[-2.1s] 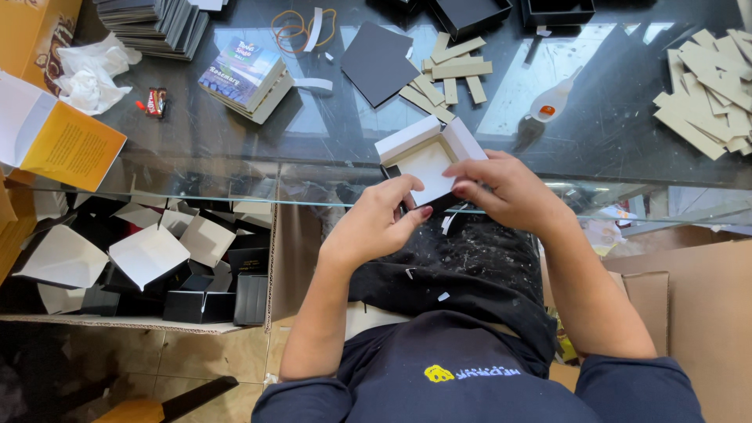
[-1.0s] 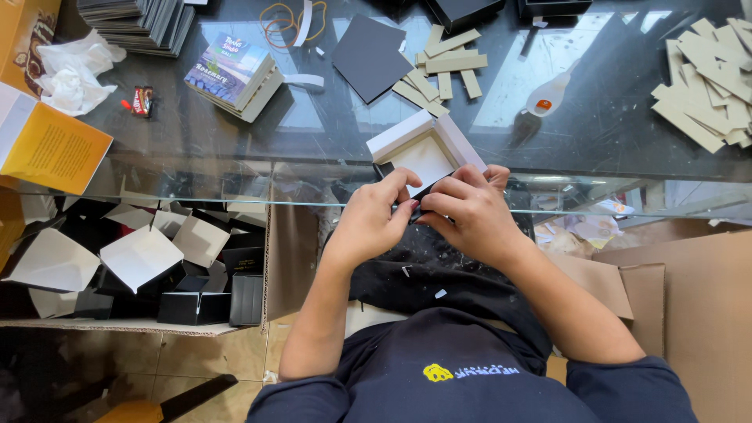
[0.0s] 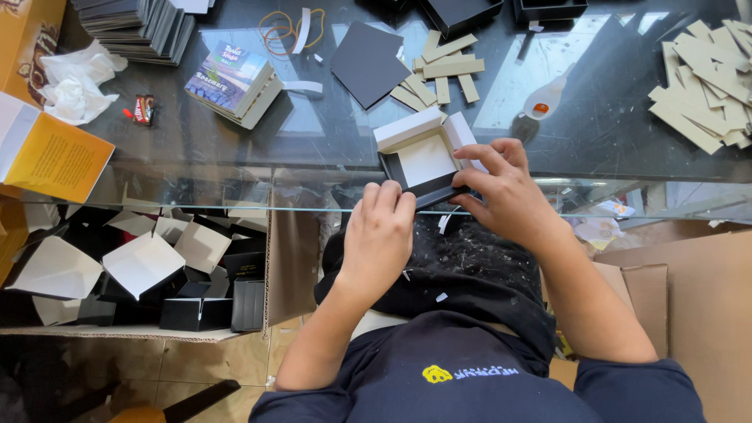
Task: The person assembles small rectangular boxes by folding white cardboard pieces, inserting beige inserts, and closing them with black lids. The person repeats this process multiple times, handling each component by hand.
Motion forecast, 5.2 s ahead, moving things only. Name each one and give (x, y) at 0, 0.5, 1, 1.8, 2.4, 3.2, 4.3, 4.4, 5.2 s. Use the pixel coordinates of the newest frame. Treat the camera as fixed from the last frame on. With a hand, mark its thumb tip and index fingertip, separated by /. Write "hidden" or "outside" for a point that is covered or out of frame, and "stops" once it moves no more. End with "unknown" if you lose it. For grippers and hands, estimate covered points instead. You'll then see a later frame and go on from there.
black cardboard box tray: (425, 159) (417, 161) (436, 170) (433, 168) (433, 168) (442, 179) (436, 176) stops
left hand: (406, 213)/(407, 208) (430, 220)/(432, 210) (430, 217)/(416, 217) (417, 199)/(422, 181) (424, 221)/(424, 213) (442, 224)/(422, 217) (427, 204)/(432, 193) (427, 202)/(431, 189) (429, 214)/(430, 210)
right hand: (453, 197)/(458, 186) (437, 204)/(445, 205) (469, 192)/(468, 188) (455, 181)/(457, 167) (460, 204)/(462, 197) (462, 199)/(485, 184) (457, 205)/(456, 202) (455, 204)/(458, 202) (469, 191)/(466, 193)

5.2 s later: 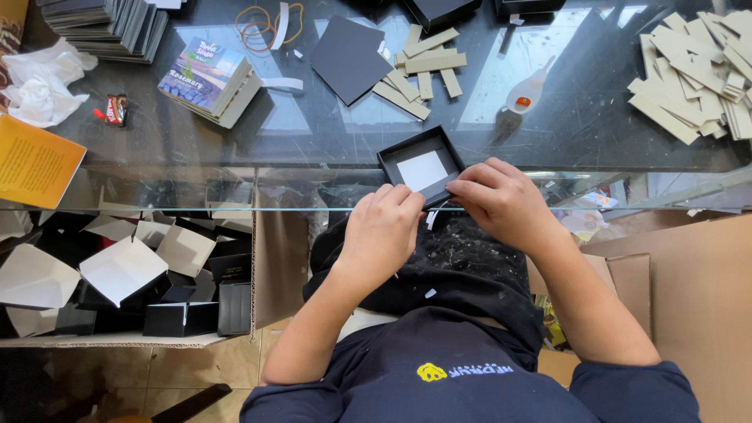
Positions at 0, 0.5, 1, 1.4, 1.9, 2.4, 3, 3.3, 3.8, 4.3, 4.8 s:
black cardboard box tray: (422, 169) (432, 169) (435, 174) (436, 177) (434, 177) (434, 177) (435, 177) (435, 177) (436, 180) (436, 181) (422, 184)
small glue bottle: (526, 93) (526, 93) (531, 100) (479, 156) (464, 160) (484, 161) (491, 163) (570, 79) (566, 85) stops
black square card: (350, 60) (350, 60) (350, 60) (350, 60) (350, 60) (350, 60) (350, 60) (350, 60) (350, 60) (358, 45) (454, 167)
left hand: (416, 213)/(417, 209) (441, 225)/(420, 203) (439, 227)/(407, 192) (433, 226)/(405, 196) (433, 225)/(406, 195) (436, 232)/(405, 196) (435, 231)/(405, 198) (437, 232)/(406, 197) (434, 235)/(407, 193) (434, 237)/(408, 194) (432, 233)/(403, 198)
right hand: (454, 189)/(451, 191) (439, 214)/(436, 200) (519, 108)/(532, 100) (490, 157)/(479, 149) (468, 160)/(456, 160) (507, 163)/(488, 155) (509, 170)/(497, 154) (565, 89)/(575, 83) (421, 87)/(429, 81) (385, 30)/(385, 30) (481, 151)/(478, 133)

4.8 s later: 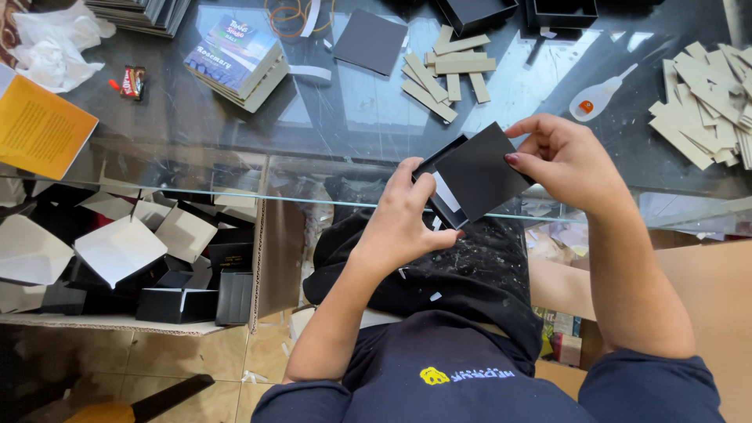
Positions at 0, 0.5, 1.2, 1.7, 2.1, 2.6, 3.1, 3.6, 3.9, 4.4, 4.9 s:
black cardboard box tray: (449, 186) (453, 192) (457, 188) (456, 184) (454, 184) (454, 181) (465, 188) (462, 178) stops
black square card: (483, 172) (469, 176) (457, 183) (454, 182) (451, 184) (452, 181) (464, 187) (458, 184) (466, 183) stops
left hand: (454, 236)/(429, 198) (449, 233)/(429, 201) (450, 236)/(434, 191) (455, 234)/(438, 178) (453, 235)/(437, 176) (459, 233)/(434, 173) (435, 180)/(443, 159) (437, 176)/(448, 154) (433, 178)/(448, 153) (433, 185)/(449, 156) (436, 190)/(440, 160)
right hand: (511, 158)/(509, 140) (500, 162)/(492, 139) (481, 173)/(481, 166) (472, 175)/(472, 165) (467, 166)/(463, 148) (464, 164)/(464, 153) (477, 188)/(480, 166) (463, 180)/(461, 159) (479, 187)/(493, 165) (473, 196)/(495, 174) (473, 207)/(489, 187)

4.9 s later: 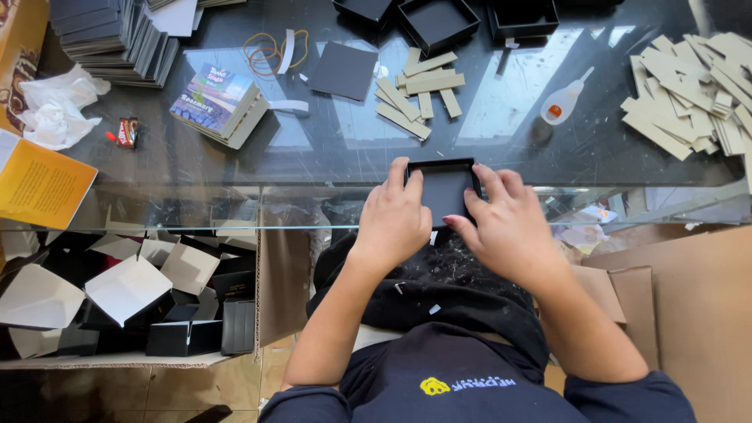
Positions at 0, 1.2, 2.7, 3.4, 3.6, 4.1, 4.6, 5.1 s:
black cardboard box tray: (444, 192) (458, 189) outside hidden hidden hidden hidden hidden
black square card: (444, 195) (457, 189) outside hidden hidden hidden hidden hidden
white cardboard box blank with flaps: (127, 289) (127, 289) (127, 289) (123, 296) (106, 316) (297, 203) (388, 187) (392, 182)
left hand: (415, 206)/(417, 176) (437, 211)/(440, 181) (358, 180)/(344, 150) (172, 301)/(170, 301) (149, 292)/(157, 308) (364, 250)/(363, 227) (356, 154)/(345, 139) (359, 156)/(360, 157)
right hand: (453, 219)/(468, 197) (452, 213)/(454, 194) outside (406, 81)/(400, 67) (403, 87)/(397, 77) (383, 102)/(362, 96) (384, 139)/(382, 141) (383, 131)/(384, 132)

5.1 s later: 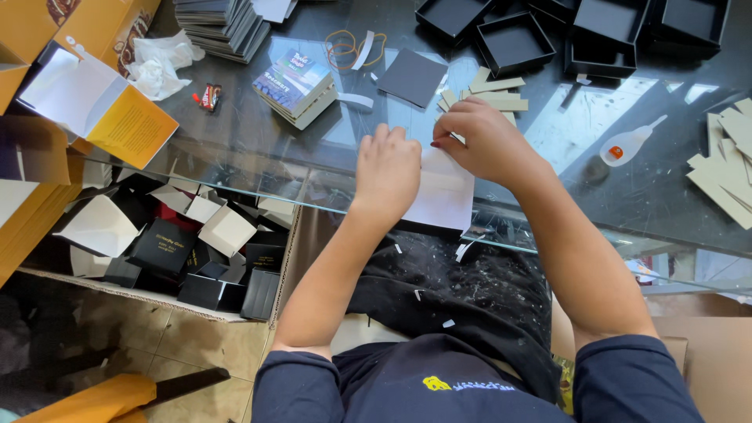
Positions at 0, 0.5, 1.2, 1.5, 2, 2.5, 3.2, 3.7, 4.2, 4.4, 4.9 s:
white cardboard box blank with flaps: (437, 190) (446, 195) (463, 198) (466, 202) (462, 195) (452, 194) (450, 185) (452, 202) (456, 215) (458, 219) (440, 201)
left hand: (410, 160)/(410, 162) (405, 173)/(394, 182) (425, 166)/(424, 160) (427, 174)/(421, 176) (426, 166)/(413, 150) (418, 164)/(417, 155) (411, 174)/(392, 167) (410, 173)/(408, 165) (417, 191)/(414, 173) (414, 189)/(411, 187) (340, 105)/(330, 96)
right hand: (438, 141)/(440, 142) (446, 151)/(444, 147) (442, 143)/(434, 145) (449, 167)/(448, 168) (444, 153)/(431, 133) (456, 145)/(443, 144) (462, 140)/(457, 147) (438, 152)/(427, 151) (431, 160)/(431, 160) (438, 182)/(439, 179) (441, 154)/(435, 128)

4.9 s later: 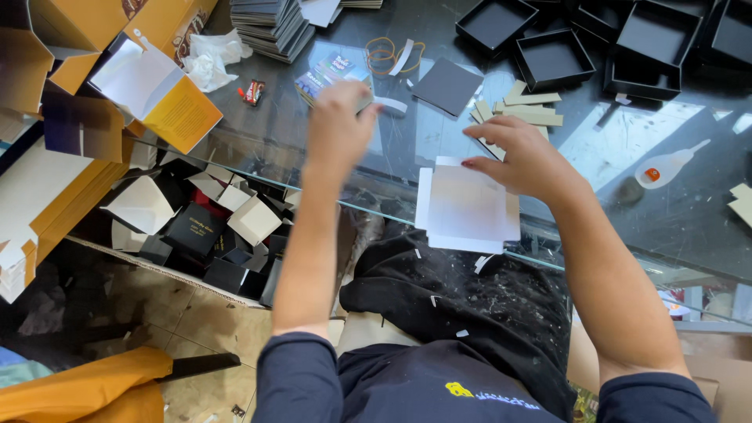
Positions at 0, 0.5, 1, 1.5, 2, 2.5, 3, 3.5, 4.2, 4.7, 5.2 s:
white cardboard box blank with flaps: (466, 206) (465, 202) (468, 205) (468, 205) (468, 205) (468, 205) (468, 205) (468, 205) (478, 198) (488, 195) (495, 198)
beige square card with printed back: (325, 76) (337, 75) (389, 68) (455, 118) (466, 89) (469, 103) (473, 152) (497, 170) (477, 199) (481, 203) (490, 205)
left hand: (376, 106)/(368, 97) (337, 97)/(325, 98) (355, 80)/(371, 87) (435, 115)/(438, 116) (445, 114)/(445, 121) (448, 125)/(449, 122) (450, 151)/(459, 156) (445, 161)/(435, 142) (443, 199)/(449, 194) (447, 203)/(452, 197) (462, 251)/(462, 219)
right hand: (471, 160)/(467, 135) (472, 150)/(469, 138) (489, 124)/(484, 121) (476, 127)/(471, 124) (480, 124)/(476, 121) (509, 105)/(512, 81) (499, 120)/(499, 101) (535, 173)/(534, 168) (510, 203)/(516, 199) (591, 219)/(595, 209) outside

